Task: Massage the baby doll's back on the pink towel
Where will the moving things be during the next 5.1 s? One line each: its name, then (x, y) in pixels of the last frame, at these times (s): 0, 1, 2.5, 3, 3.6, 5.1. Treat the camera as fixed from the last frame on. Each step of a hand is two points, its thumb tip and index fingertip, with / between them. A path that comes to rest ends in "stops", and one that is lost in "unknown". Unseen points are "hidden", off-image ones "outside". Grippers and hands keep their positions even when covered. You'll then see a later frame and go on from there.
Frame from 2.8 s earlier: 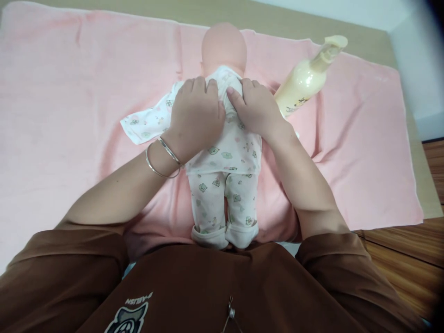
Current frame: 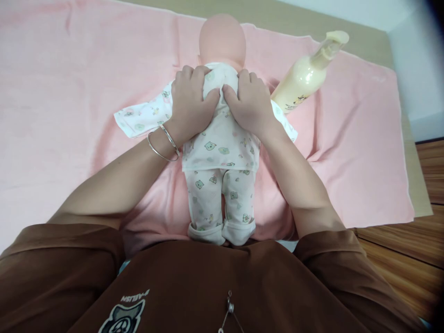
left hand: (209, 95)/(210, 73) (218, 100)/(222, 86) unknown
right hand: (225, 85)/(230, 90) (232, 82)/(234, 87) (223, 94)/(220, 75) (225, 94)/(223, 87) (225, 77)/(227, 84) (231, 98)/(222, 69)

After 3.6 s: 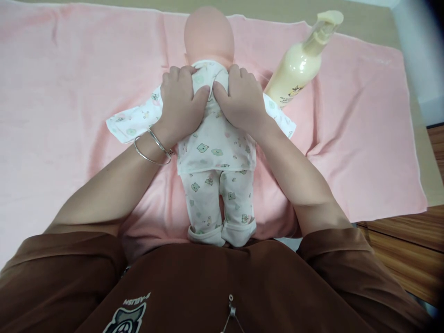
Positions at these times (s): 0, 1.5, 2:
right hand: (213, 74)/(218, 81) (221, 95)/(210, 65) (215, 98)/(205, 72)

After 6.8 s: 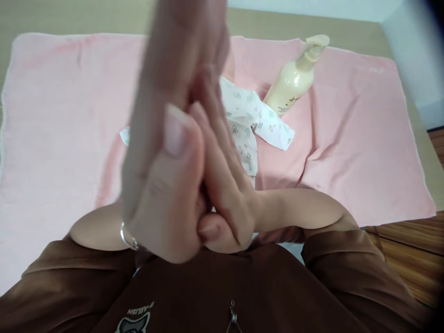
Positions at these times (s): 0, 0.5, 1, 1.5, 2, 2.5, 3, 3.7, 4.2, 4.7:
baby doll in white patterned pajamas: (228, 139) (228, 139) (219, 148) (222, 146) (225, 145) (224, 146) (222, 146) stops

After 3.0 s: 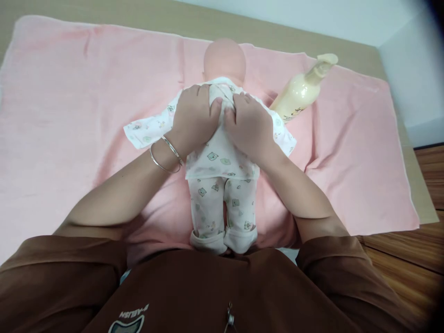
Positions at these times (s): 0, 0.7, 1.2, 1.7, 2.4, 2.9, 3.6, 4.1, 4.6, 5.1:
left hand: (227, 98)/(221, 96) (221, 105)/(224, 89) (220, 93)/(224, 93) (223, 98)/(225, 101) (224, 101)/(220, 89) (226, 103)/(223, 89) (229, 105)/(224, 96) (231, 111)/(226, 96) (232, 109)/(224, 97) (223, 94)/(218, 100)
right hand: (231, 107)/(231, 102) (230, 102)/(230, 100) (222, 125)/(228, 96) (226, 113)/(236, 90) (228, 104)/(234, 97) (226, 103)/(234, 98) (228, 112)/(232, 98) (232, 109)/(231, 102) (227, 105)/(225, 90) (223, 108)/(222, 105)

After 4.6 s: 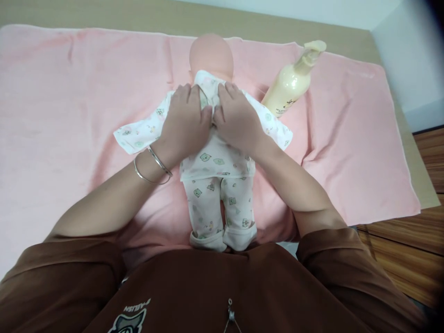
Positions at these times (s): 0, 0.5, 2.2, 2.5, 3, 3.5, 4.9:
left hand: (222, 106)/(214, 95) (212, 91)/(207, 97) (217, 108)/(217, 99) (215, 108)/(214, 97) (218, 112)/(218, 101) (211, 101)/(207, 90) (210, 97)/(200, 96)
right hand: (217, 103)/(214, 87) (213, 105)/(213, 103) (223, 97)/(224, 103) (225, 103)/(213, 91) (222, 99)/(219, 99) (216, 97)/(222, 106) (216, 110)/(204, 92)

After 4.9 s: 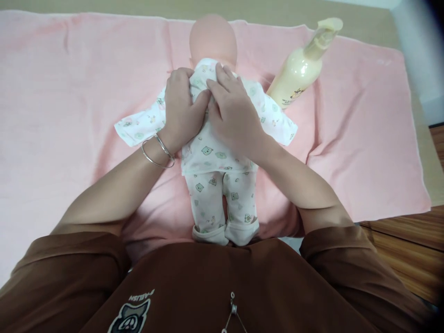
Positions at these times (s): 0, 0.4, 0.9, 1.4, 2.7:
left hand: (211, 87)/(200, 86) (194, 90)/(185, 64) (167, 56)/(173, 21) (250, 129)/(260, 121) unknown
right hand: (218, 101)/(205, 81) (216, 108)/(206, 73) (210, 113)/(194, 84) (187, 163)/(164, 153) outside

